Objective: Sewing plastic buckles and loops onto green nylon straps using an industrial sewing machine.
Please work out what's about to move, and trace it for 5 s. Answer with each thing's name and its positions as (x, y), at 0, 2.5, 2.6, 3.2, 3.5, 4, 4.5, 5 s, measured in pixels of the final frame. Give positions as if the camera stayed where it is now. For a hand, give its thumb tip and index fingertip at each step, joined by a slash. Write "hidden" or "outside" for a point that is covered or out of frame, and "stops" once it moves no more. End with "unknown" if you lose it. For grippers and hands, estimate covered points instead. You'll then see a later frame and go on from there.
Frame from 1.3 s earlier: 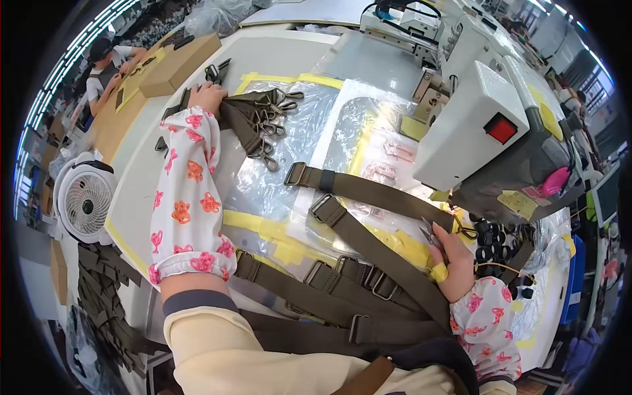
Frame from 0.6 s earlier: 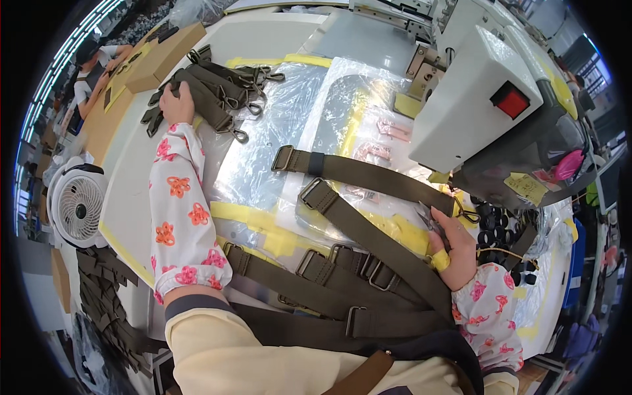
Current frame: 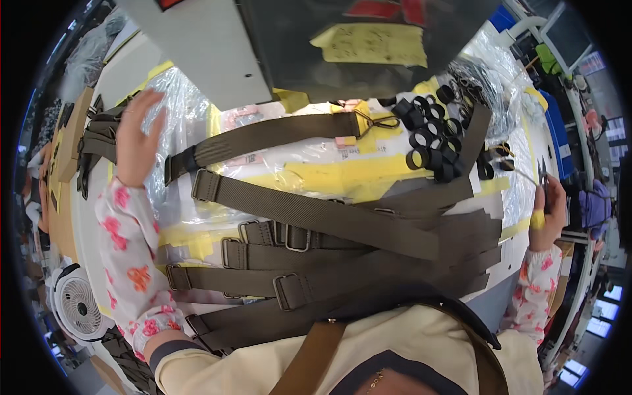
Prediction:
metal thread snips: (544, 188) hidden hidden hidden (513, 187) stops
green nylon strap with buckle: (311, 214) (289, 210) (290, 207) (266, 183) (266, 182) (249, 183) (246, 182) (276, 177)
black keeper loop: hidden (398, 110) (396, 110) (391, 124) (389, 128) (367, 126) (362, 141) (301, 177)
left hand: (159, 113)/(157, 93) (329, 231)/(352, 207) (334, 229)/(359, 209) (343, 198)/(349, 167) (347, 197)/(353, 166) (345, 169)/(346, 158) (339, 165)/(336, 156) (317, 184)/(301, 167)
right hand: (540, 188)/(547, 175) (397, 103)/(402, 97) (394, 99)/(400, 92) (395, 123)/(371, 113) (393, 129)/(370, 108) (374, 134)/(357, 117) (373, 145)/(371, 139) (376, 160)/(372, 155)

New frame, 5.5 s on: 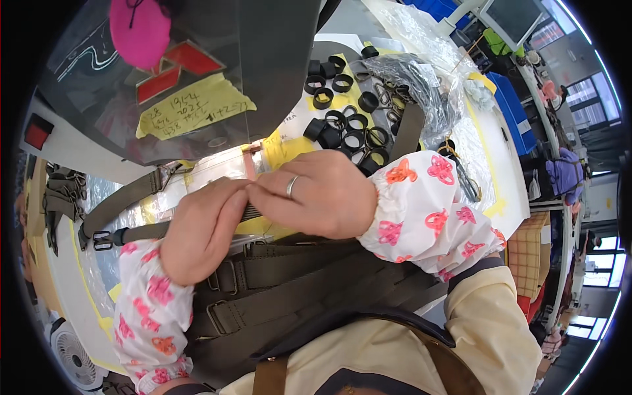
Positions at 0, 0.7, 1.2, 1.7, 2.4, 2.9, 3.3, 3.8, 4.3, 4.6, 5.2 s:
green nylon strap with buckle: (247, 212) (186, 222) (188, 226) (184, 222) (196, 227) (197, 227) (214, 200) (206, 155) (205, 160) (200, 168) (190, 176)
black keeper loop: (120, 237) (130, 244) (129, 245) (135, 241) (151, 235) (149, 235) (150, 230) (153, 201) (154, 207) (149, 214) (138, 219)
metal snap hook: hidden (375, 82) (272, 188) (270, 196) (300, 212) (290, 210) (303, 187) (295, 170) (284, 141) (280, 149) hidden
left hand: (236, 204)/(240, 184) (256, 186)/(253, 186) (259, 190)/(261, 160) (257, 198)/(254, 183) (264, 204)/(261, 178) (259, 187)/(256, 194) (299, 243)/(300, 230) (239, 179)/(245, 165) (243, 187)/(253, 159) (243, 183)/(248, 162) (246, 194)/(249, 178)
right hand: (282, 194)/(263, 179) (375, 94)/(377, 84) (276, 193)/(274, 175) (261, 183)/(266, 181) (275, 171)/(282, 197) (267, 177)/(276, 187) (270, 138)/(266, 157) (267, 149)/(263, 158) (268, 152)/(271, 129) (267, 161)/(267, 138) (282, 170)/(266, 159)

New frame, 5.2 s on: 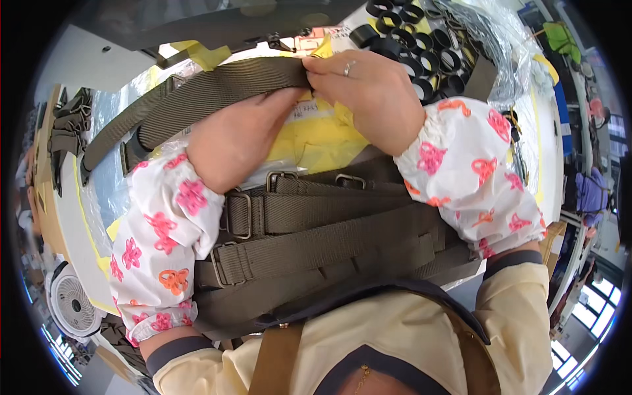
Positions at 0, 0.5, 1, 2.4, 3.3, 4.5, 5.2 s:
green nylon strap with buckle: (212, 91) (185, 103) (177, 107) (178, 88) (185, 96) (170, 83) (200, 98)
black keeper loop: (139, 143) (127, 134) (127, 136) (131, 119) (126, 128) (126, 109) (124, 138)
left hand: (281, 118)/(287, 99) (277, 103)/(300, 81) (268, 100)/(298, 81) (251, 78)/(282, 60) (269, 95)/(288, 74) (260, 70)/(279, 57) (130, 139)/(133, 107)
right hand: (332, 94)/(314, 77) (343, 100)/(319, 79) (337, 100)/(319, 80) (354, 75)/(318, 54) (340, 94)/(325, 78) (345, 73)/(321, 59) (344, 89)/(336, 78)

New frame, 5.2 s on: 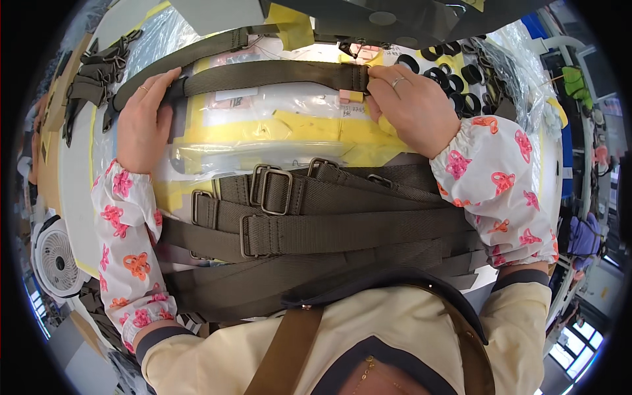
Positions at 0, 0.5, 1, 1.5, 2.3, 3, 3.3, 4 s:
green nylon strap with buckle: (262, 73) (183, 84) (171, 73) stops
black keeper loop: (178, 88) (114, 94) (112, 86) stops
green nylon strap with buckle: (351, 229) (351, 229) (351, 229) (307, 190) (248, 127) (247, 125) (247, 117) (240, 109)
black keeper loop: hidden hidden hidden hidden (388, 60) (374, 98) (387, 89) (378, 117)
left hand: (165, 99)/(176, 68) (94, 102)/(106, 74) (217, 206)/(227, 172) (146, 169)/(151, 152) (364, 158)/(362, 117) (366, 127)/(359, 102) (357, 160)/(350, 90) (342, 134)/(348, 125)
right hand: (383, 99)/(378, 88) (265, 108)/(259, 94) (323, 239)/(323, 215) (355, 200)/(355, 181) (395, 77)/(399, 66) (379, 105)/(382, 103) (406, 89)/(390, 79) (389, 113)/(381, 98)

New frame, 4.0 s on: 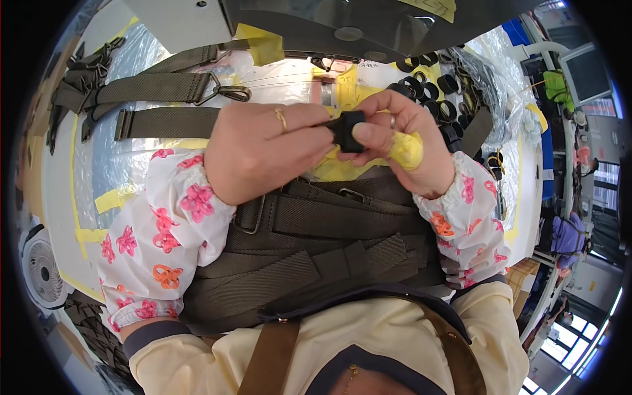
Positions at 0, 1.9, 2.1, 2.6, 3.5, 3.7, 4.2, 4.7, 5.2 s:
green nylon strap with buckle: (215, 122) (229, 126) (222, 116) (214, 125) (226, 132) (219, 135) (228, 138) (222, 136) (264, 98)
black keeper loop: (352, 130) (158, 117) (147, 109) (141, 124) (156, 142) (172, 132) (180, 135) (177, 130) (186, 121)
metal snap hook: hidden hidden (467, 58) (381, 124) (354, 159) (356, 159) (360, 167) (346, 156) (381, 140)
left hand: (315, 147)/(321, 139) (302, 153)/(344, 136) (280, 121)/(326, 101) (317, 112)/(300, 111) (331, 136)/(331, 113) (326, 119)/(325, 112) (310, 150)/(335, 115) (322, 119)/(311, 125) (336, 165)/(348, 153)
right hand: (362, 126)/(355, 111) (456, 60)/(450, 47) (467, 62)/(473, 50) (359, 135)/(366, 119) (345, 106)/(331, 129) (349, 108)/(337, 141) (351, 105)/(334, 131) (338, 115)/(338, 125) (366, 72)/(345, 90)

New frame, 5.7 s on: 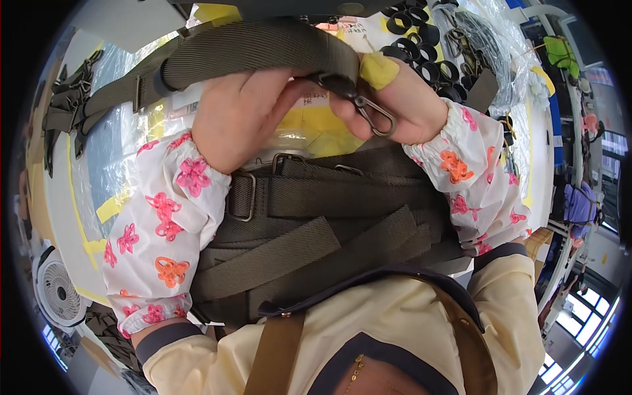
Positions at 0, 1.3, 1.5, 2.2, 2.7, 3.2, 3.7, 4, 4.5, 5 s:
green nylon strap with buckle: (247, 45) (219, 66) (205, 79) (182, 85) (196, 78) (190, 83) (188, 82) (188, 76) stops
black keeper loop: (163, 79) (146, 116) (144, 118) (139, 110) (142, 105) (150, 106) (145, 108) (144, 101) (145, 85) (141, 94)
metal snap hook: (369, 112) (324, 51) (326, 50) (329, 51) (330, 47) hidden hidden hidden hidden hidden
left hand: (293, 83)/(300, 58) (278, 105)/(287, 86) (284, 115)/(309, 85) (270, 85)/(301, 73) (282, 83)/(297, 63) (277, 82)/(301, 66) (270, 88)/(296, 69) (261, 78)/(289, 61) (266, 62)/(285, 47) (273, 78)/(288, 63)
right hand: (344, 45)/(317, 75) (341, 86)/(324, 64) (341, 88)/(322, 66) (347, 92)/(328, 72) (352, 89)/(330, 70) (357, 86)/(337, 67) (350, 89)/(333, 72) (348, 82)/(332, 68) (345, 72)/(328, 55) (343, 88)/(324, 63)

